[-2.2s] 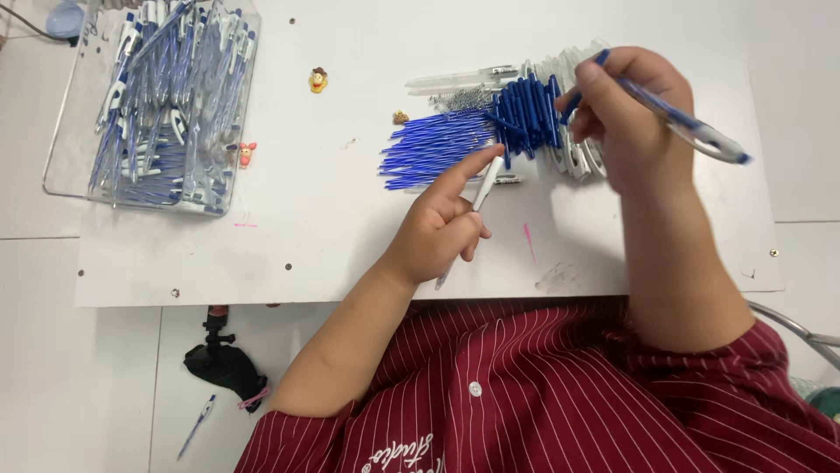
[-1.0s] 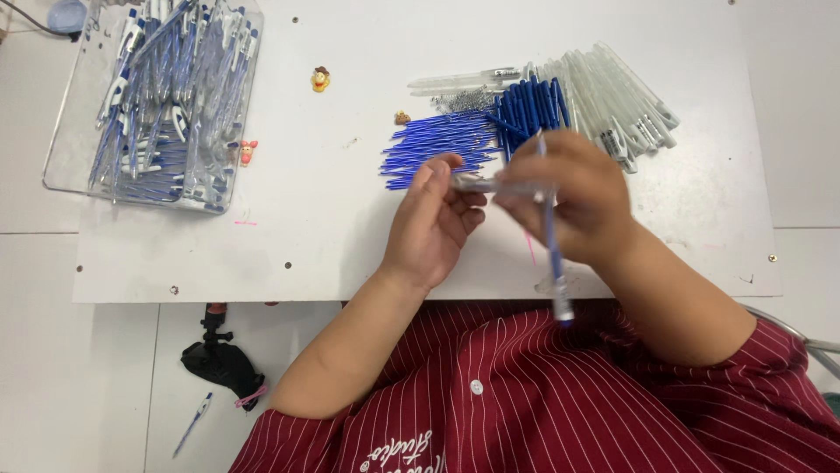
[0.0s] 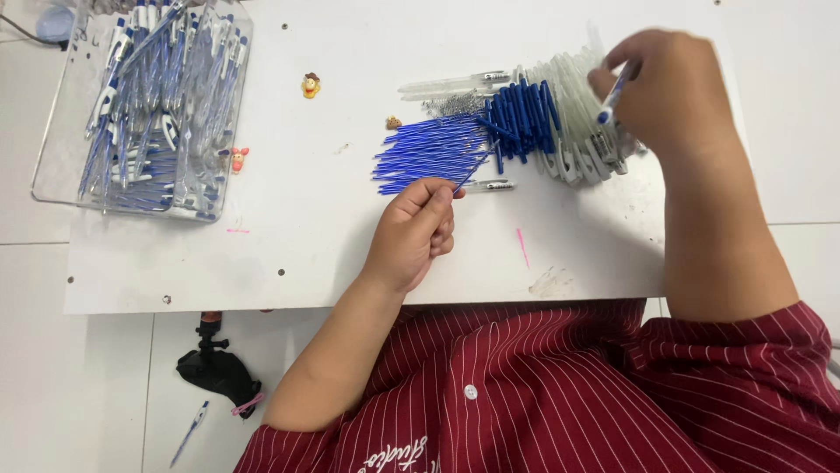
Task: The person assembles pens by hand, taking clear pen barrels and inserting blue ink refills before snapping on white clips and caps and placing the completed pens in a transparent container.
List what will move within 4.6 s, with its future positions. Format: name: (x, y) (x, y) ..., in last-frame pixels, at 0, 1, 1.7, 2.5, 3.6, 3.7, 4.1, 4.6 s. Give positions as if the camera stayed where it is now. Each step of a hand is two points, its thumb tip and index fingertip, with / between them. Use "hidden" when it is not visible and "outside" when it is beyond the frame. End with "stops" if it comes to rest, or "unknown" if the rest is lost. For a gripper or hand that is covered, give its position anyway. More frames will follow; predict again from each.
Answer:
blue and white retractable pen: (617, 92) (522, 126) (560, 124) (670, 180) (549, 186) (549, 186) (581, 163) (601, 144)
blue ink refill: (462, 184) (423, 160) hidden hidden hidden hidden hidden hidden
clear pen barrel with white clip: hidden hidden hidden (218, 113) (459, 152) (459, 153) (460, 159) (465, 206)
left hand: (447, 193)/(455, 196) (409, 160)/(415, 158) (140, 100)/(131, 93) (199, 72)/(197, 75) (464, 164)/(475, 141) (465, 164)/(474, 141) (469, 171)/(473, 151) (474, 212)/(490, 143)
right hand: (597, 73)/(608, 73) (488, 98)/(488, 88) (551, 78)/(556, 70) (595, 89)/(575, 83) (471, 158)/(478, 140) (472, 158)/(481, 140) (494, 139)/(490, 134) (501, 131)/(492, 139)

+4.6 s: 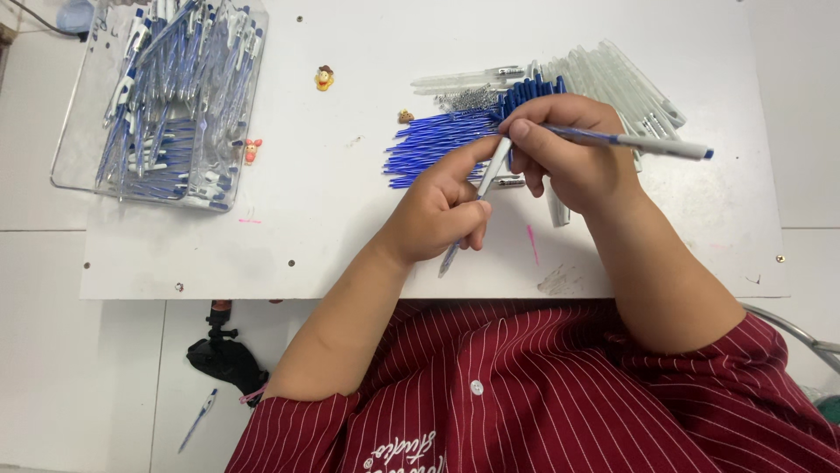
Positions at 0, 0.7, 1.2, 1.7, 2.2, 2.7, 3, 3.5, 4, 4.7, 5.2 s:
blue and white retractable pen: (617, 139) (597, 161) (576, 171) (617, 141) (567, 118) (543, 161) (506, 219) (672, 125) (683, 60) (591, 135) (500, 119)
clear pen barrel with white clip: (476, 200) (452, 192) (463, 195) (471, 203) (463, 183) (435, 160) (445, 160) (579, 83) (635, 66) hidden hidden
dark blue pen plunger: (489, 90) (493, 102) (493, 107) (523, 116) hidden hidden hidden hidden hidden hidden hidden
blue ink refill: hidden hidden hidden hidden hidden hidden hidden (487, 151) (487, 134) (480, 131) (437, 151)
left hand: (485, 206)/(503, 137) (464, 198)/(484, 118) (466, 205)/(480, 116) (477, 210)/(508, 128) (464, 186)/(480, 110) (439, 141)/(417, 95) (433, 124)/(426, 105) (474, 156)/(482, 163) (458, 151)/(467, 154) (448, 146)/(459, 148) (424, 155)/(429, 152)
right hand: (515, 125)/(505, 133) (502, 151)/(499, 126) (490, 151)/(491, 139) (520, 107)/(510, 120) (538, 90)/(555, 74) (490, 138)/(494, 92) (468, 173)/(454, 175) (610, 53)/(602, 59) (625, 39)/(631, 50) (514, 119)/(509, 100) (474, 86)/(480, 90)

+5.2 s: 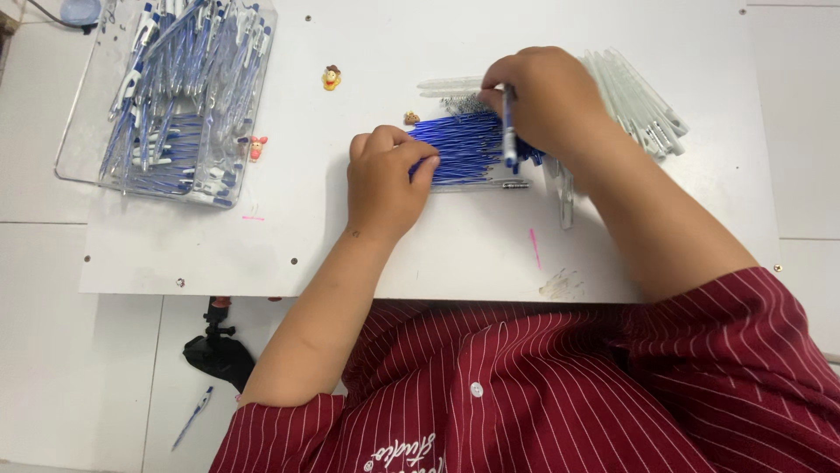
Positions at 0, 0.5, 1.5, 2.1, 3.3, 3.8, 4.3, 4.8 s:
blue and white retractable pen: (508, 125) (558, 113) (639, 121) (648, 114) (650, 128) (612, 139) (598, 144) (690, 91)
clear pen barrel with white clip: hidden hidden hidden hidden (538, 95) (501, 107) (509, 111) (514, 136)
dark blue pen plunger: hidden hidden hidden hidden (576, 39) (524, 27) (526, 38) (546, 62)
left hand: (430, 159)/(436, 156) (260, 91)/(264, 82) (199, 155)/(202, 141) (158, 35)/(147, 37) (531, 107)/(552, 118) (503, 105)/(522, 99) (513, 116)/(526, 97) (515, 140)/(534, 111)
right hand: (482, 92)/(488, 95) (529, 78)/(537, 59) (611, 90)/(615, 81) (623, 73)/(622, 60) (579, 64)/(569, 113) (543, 109)/(545, 90) (531, 114)/(528, 103) (642, 53)/(570, 57)

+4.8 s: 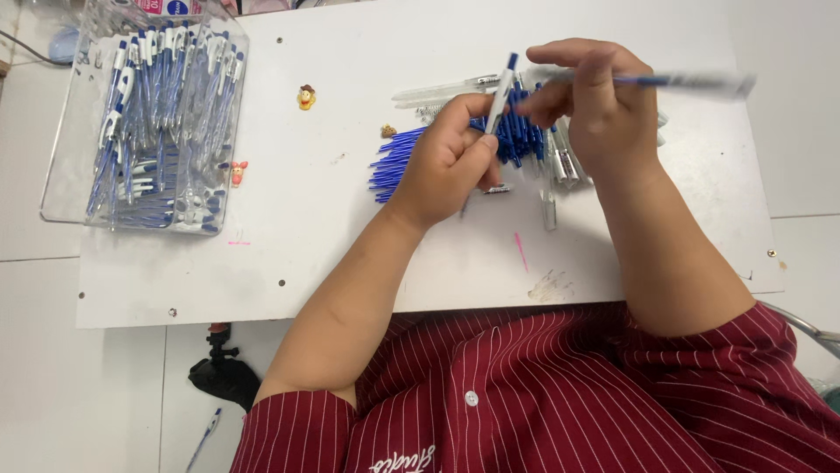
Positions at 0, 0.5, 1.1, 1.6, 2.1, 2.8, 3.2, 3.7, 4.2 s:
blue and white retractable pen: (656, 80) (649, 69) (577, 125) (577, 144) (653, 88) (505, 122) (509, 154) (597, 106) (781, 80)
clear pen barrel with white clip: (488, 138) (487, 158) (456, 138) (463, 146) (480, 157) (452, 130) (451, 111) (539, 89) (642, 31)
dark blue pen plunger: (512, 62) (534, 88) (495, 50) (494, 57) (545, 71) hidden hidden hidden hidden
left hand: (489, 143)/(506, 111) (483, 169)/(522, 92) (456, 147)/(486, 64) (465, 148)/(485, 66) (478, 162)/(519, 83) (450, 129)/(455, 56) (440, 81)/(416, 54) (488, 119)/(501, 128) (499, 136)/(515, 143)
right hand: (602, 47)/(536, 55) (549, 65)/(537, 75) (505, 111)/(497, 90) (508, 116)/(483, 95) (561, 46)/(556, 57) (497, 100)/(502, 87) (456, 160)/(456, 118) (549, 68)/(521, 88) outside/(683, 27)

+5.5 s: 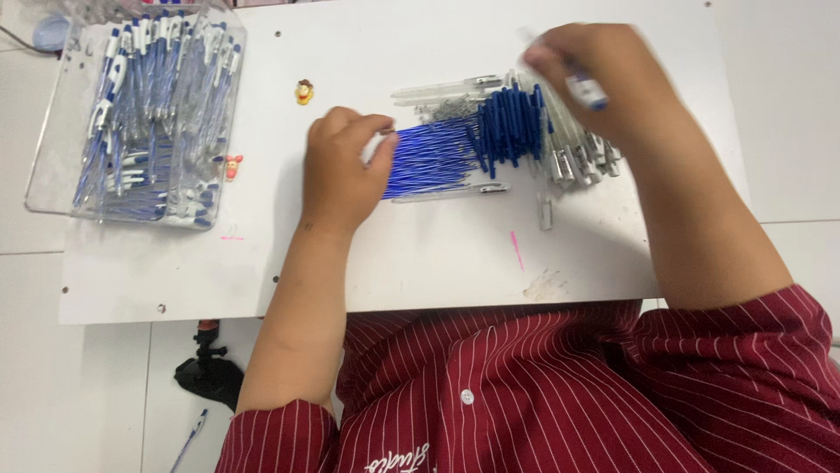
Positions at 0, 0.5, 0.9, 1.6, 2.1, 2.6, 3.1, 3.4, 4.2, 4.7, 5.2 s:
blue and white retractable pen: (577, 81) (604, 104) (778, 82) (776, 92) (659, 147) (610, 147) (567, 166) (565, 171) (648, 111) (595, 153) (593, 162)
clear pen barrel with white clip: hidden hidden hidden hidden (464, 99) (454, 124) (468, 127) (474, 128) (460, 164) stops
dark blue pen plunger: hidden hidden hidden hidden (495, 10) (474, 52) (487, 57) (497, 53) (510, 83) (506, 80) (504, 76)
left hand: (392, 136)/(392, 123) (375, 133)/(375, 124) (221, 101)/(227, 97) (99, 152)/(87, 159) (442, 153)/(457, 142) (448, 127)/(478, 114) (470, 136)/(487, 126) (474, 141)/(488, 118) (464, 173)/(497, 100) (464, 169)/(494, 99) (467, 170)/(490, 94)
right hand: (527, 52)/(539, 73) (576, 85)/(595, 71) (743, 54)/(729, 66) (752, 56)/(738, 67) (584, 88)/(515, 99) (527, 118)/(518, 89) (496, 136)/(492, 124) (494, 132)/(492, 123) (613, 47)/(531, 66) (509, 128)/(506, 116) (514, 119)/(498, 97)

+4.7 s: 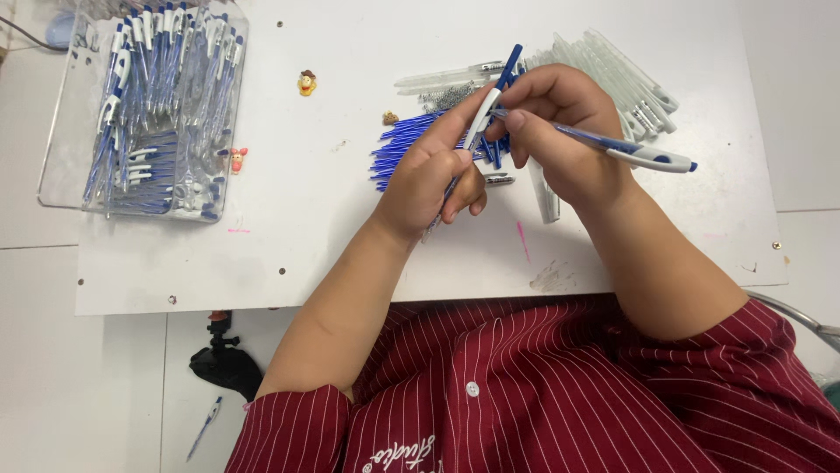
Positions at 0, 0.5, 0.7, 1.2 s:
blue and white retractable pen: (601, 142) (598, 151) (616, 122) (525, 111)
clear pen barrel with white clip: (462, 155) (464, 152) (469, 156) (438, 139)
left hand: (465, 161)/(496, 87) (468, 161)/(491, 82) (469, 169)/(502, 88) (438, 135)/(439, 65)
right hand: (511, 117)/(507, 104) (515, 108)/(499, 85) (544, 59)/(520, 68) (487, 91)/(495, 73)

